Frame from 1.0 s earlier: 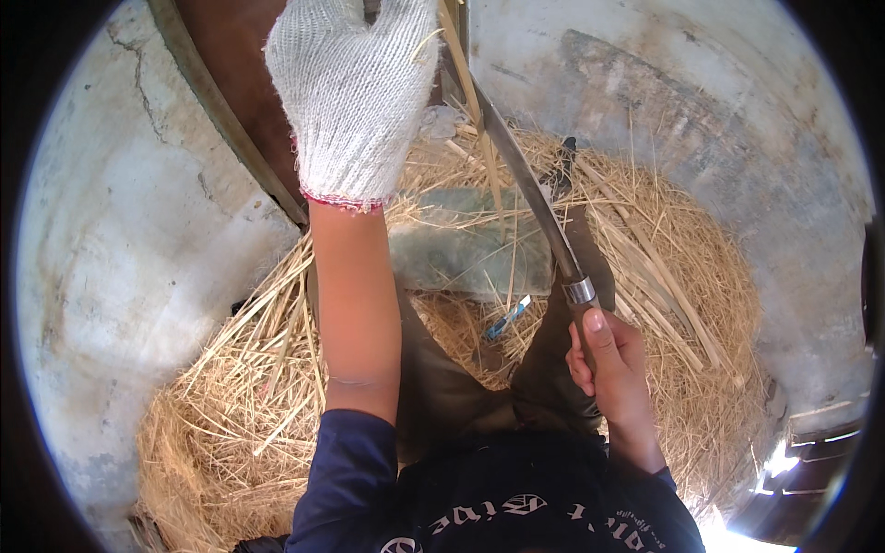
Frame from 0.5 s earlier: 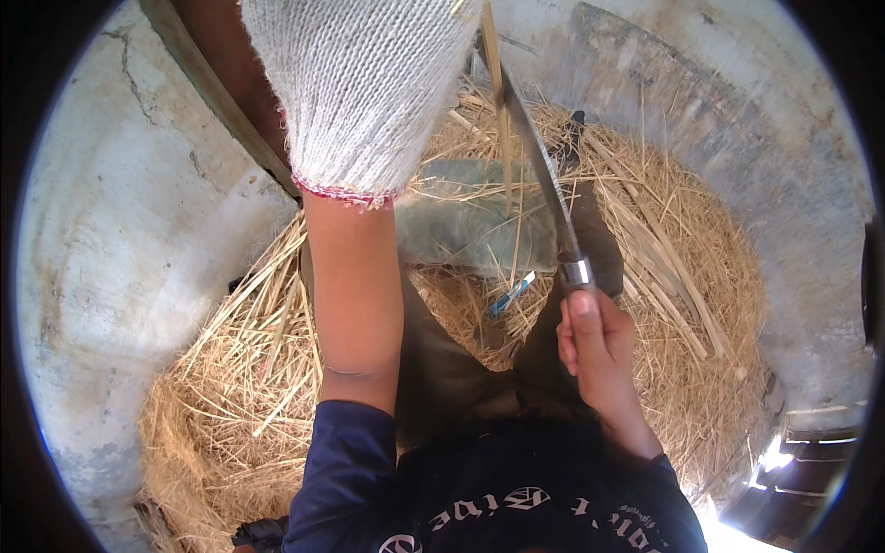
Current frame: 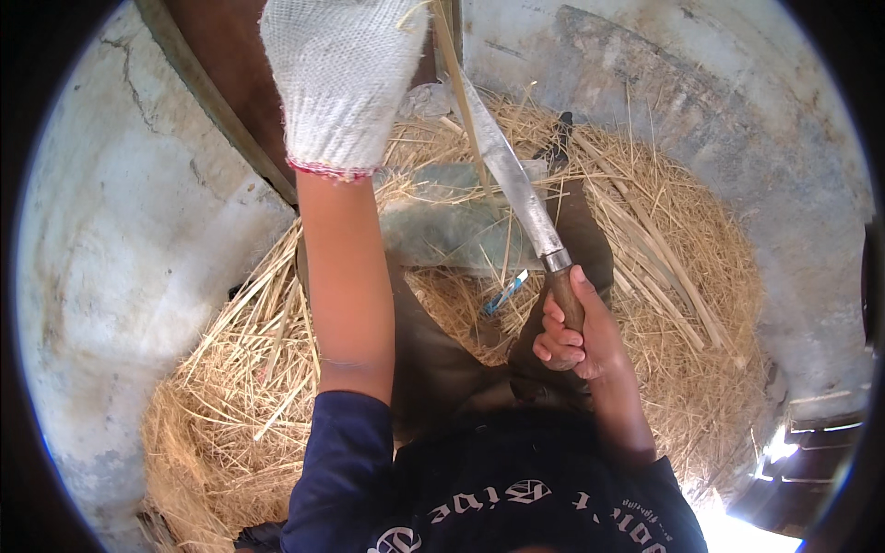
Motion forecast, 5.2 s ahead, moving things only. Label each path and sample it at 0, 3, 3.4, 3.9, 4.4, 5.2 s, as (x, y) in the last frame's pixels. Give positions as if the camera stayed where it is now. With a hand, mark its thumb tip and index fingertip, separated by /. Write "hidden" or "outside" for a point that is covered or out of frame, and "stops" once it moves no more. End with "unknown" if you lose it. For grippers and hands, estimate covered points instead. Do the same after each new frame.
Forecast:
machete with wooden handle: (527, 207) (521, 231) (549, 223) (501, 239) (485, 250) (483, 227)
long thin bamboo strip: (447, 48) (428, 127) (408, 112) (424, 112) (400, 129) (410, 131)
right hand: (573, 267)/(560, 312) (525, 272)/(521, 301) (565, 262)/(550, 294) (525, 283)/(521, 315) (512, 294)/(515, 319) (513, 266)/(509, 305)

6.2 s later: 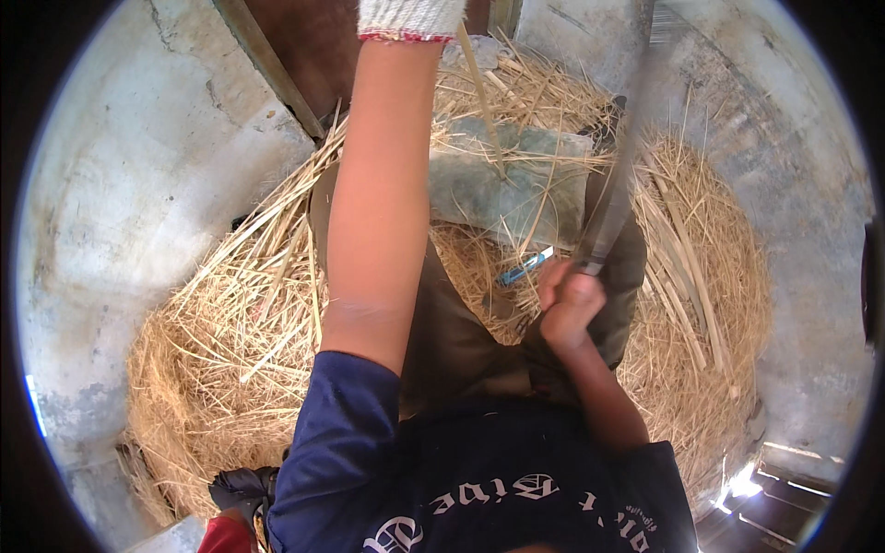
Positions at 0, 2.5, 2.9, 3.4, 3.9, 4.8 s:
machete with wooden handle: (622, 173) (519, 208) (558, 163) (525, 207) (522, 210) (512, 178)
long thin bamboo strip: (469, 58) (444, 65) (441, 75) (467, 79) (466, 73) (463, 62)
right hand: (586, 278)/(554, 293) (526, 255)/(525, 288) (580, 244)/(551, 277) (543, 244)/(539, 277) (539, 241)/(537, 270) (537, 237)/(528, 274)

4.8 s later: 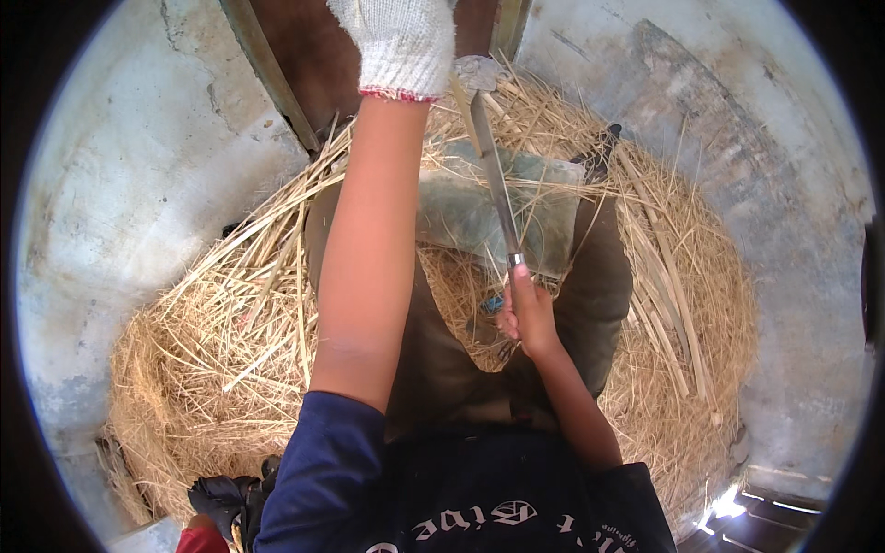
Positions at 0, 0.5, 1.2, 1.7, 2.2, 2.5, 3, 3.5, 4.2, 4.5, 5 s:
machete with wooden handle: (502, 207) (544, 227) (615, 163) (502, 199) (506, 216) (495, 203) (557, 165) (498, 204) (505, 214) (507, 210) (500, 205)
long thin bamboo strip: (459, 94) (468, 126) (475, 120) (447, 105) (450, 105) (427, 105) (460, 126) (444, 110) (475, 148) (475, 135) (461, 114)
right hand: (523, 267)/(513, 303) (529, 268)/(520, 298) (570, 263)/(547, 293) (527, 252)/(519, 294) (502, 258)/(506, 283) (516, 255)/(510, 290) (537, 252)/(528, 281) (517, 249)/(504, 280) (507, 243)/(515, 274) (521, 236)/(518, 272) (504, 244)/(508, 275)

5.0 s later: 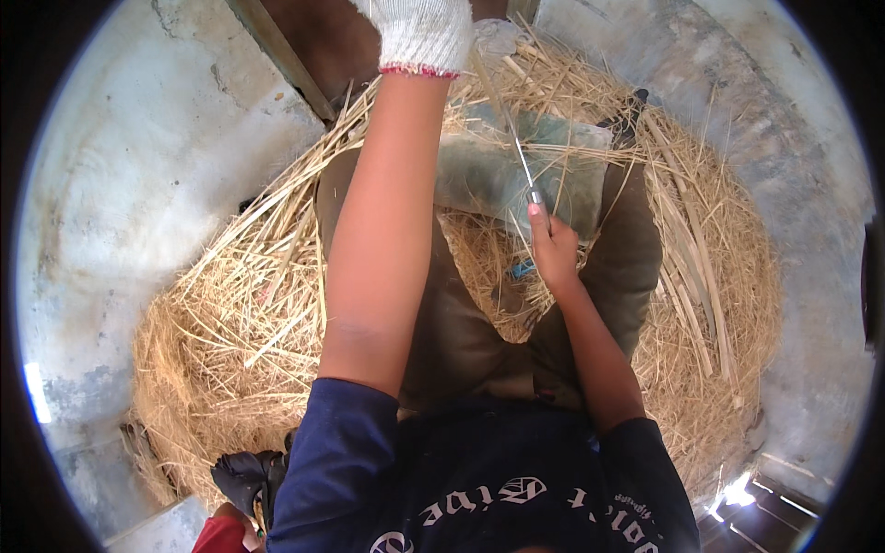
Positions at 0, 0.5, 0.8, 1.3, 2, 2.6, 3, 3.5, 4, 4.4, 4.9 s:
machete with wooden handle: (526, 169) (526, 183) (526, 168) (514, 174) (516, 184) (497, 187) (491, 199) (491, 197) (491, 199) (504, 208) (512, 212)
long thin bamboo strip: (481, 69) (499, 53) (481, 25) (453, 14) (275, 13) (237, 33) (317, 2) (233, 0) outside (342, 4) (378, 55)
left hand: outside outside outside outside/(466, 1) (119, 69)/(161, 55) (105, 87)/(188, 71) (158, 4)/(234, 8) outside outside outside outside
right hand: (531, 209)/(534, 241) (528, 201)/(525, 235) (538, 197)/(531, 231) (514, 209)/(518, 240) (519, 206)/(523, 242) (508, 216)/(517, 242) (502, 241)/(517, 244) (503, 247)/(515, 249) (499, 247)/(505, 254) (512, 249)/(523, 253) (541, 253)/(552, 264)

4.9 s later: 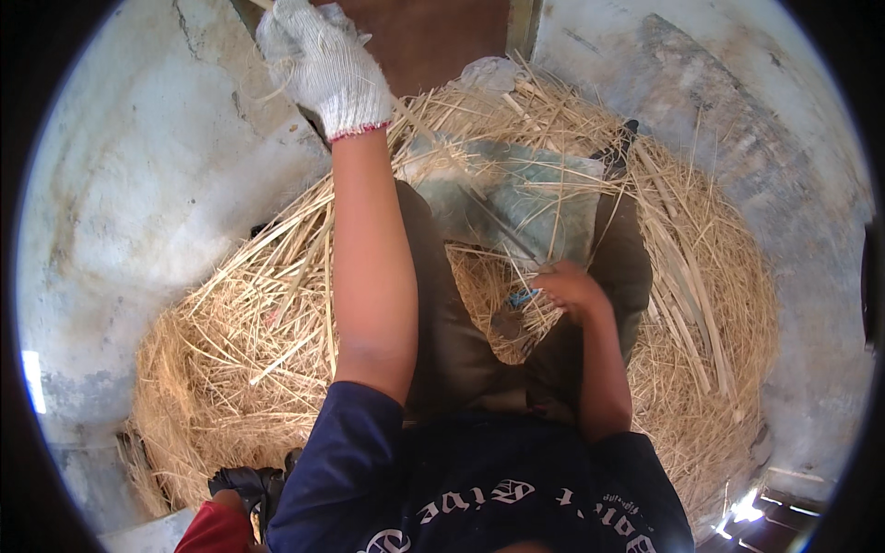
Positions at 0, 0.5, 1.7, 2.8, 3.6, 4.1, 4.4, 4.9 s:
machete with wooden handle: (509, 242) (559, 266) (580, 172) (489, 236) (486, 227) (494, 215) (485, 230) (489, 227)
long thin bamboo strip: (390, 100) (411, 91) (401, 123) (375, 103) (384, 105) (405, 108) (398, 105) (395, 90)
left hand: outside outside outside/(321, 1) (247, 16)/(305, 46) outside/(314, 31) outside/(335, 27) outside/(327, 28) outside/(334, 40)
right hand: (535, 280)/(546, 289) (609, 320)/(634, 323) (559, 260)/(570, 276) (490, 284)/(499, 296) (490, 289)/(499, 300) (498, 288)/(510, 301) (486, 296)/(498, 311) (497, 290)/(506, 303)

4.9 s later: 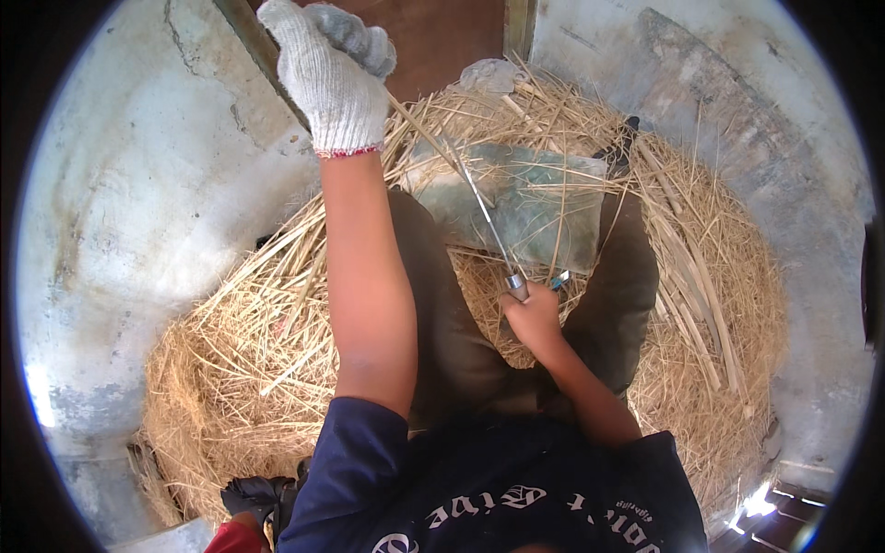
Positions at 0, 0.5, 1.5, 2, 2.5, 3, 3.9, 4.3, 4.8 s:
machete with wooden handle: (494, 232) (504, 223) (511, 229) (500, 253) (618, 214) (526, 214) (507, 238) (506, 232) (506, 243)
long thin bamboo strip: (391, 101) (384, 109) (431, 128) (419, 165) (402, 146) (425, 164) (429, 149) (423, 136) (423, 135)
left hand: (261, 9)/(326, 52) (247, 21)/(318, 59) outside/(381, 26) outside/(361, 33) outside/(321, 35) outside/(386, 15) outside/(369, 27) (302, 4)/(348, 38) (298, 13)/(354, 40)
right hand: (504, 296)/(514, 308) (511, 287)/(521, 293) (511, 285)/(522, 294) (506, 285)/(512, 293) (516, 256)/(523, 274) (516, 267)/(525, 277) (504, 274)/(510, 282) (502, 281)/(510, 290) (502, 285)/(508, 294)

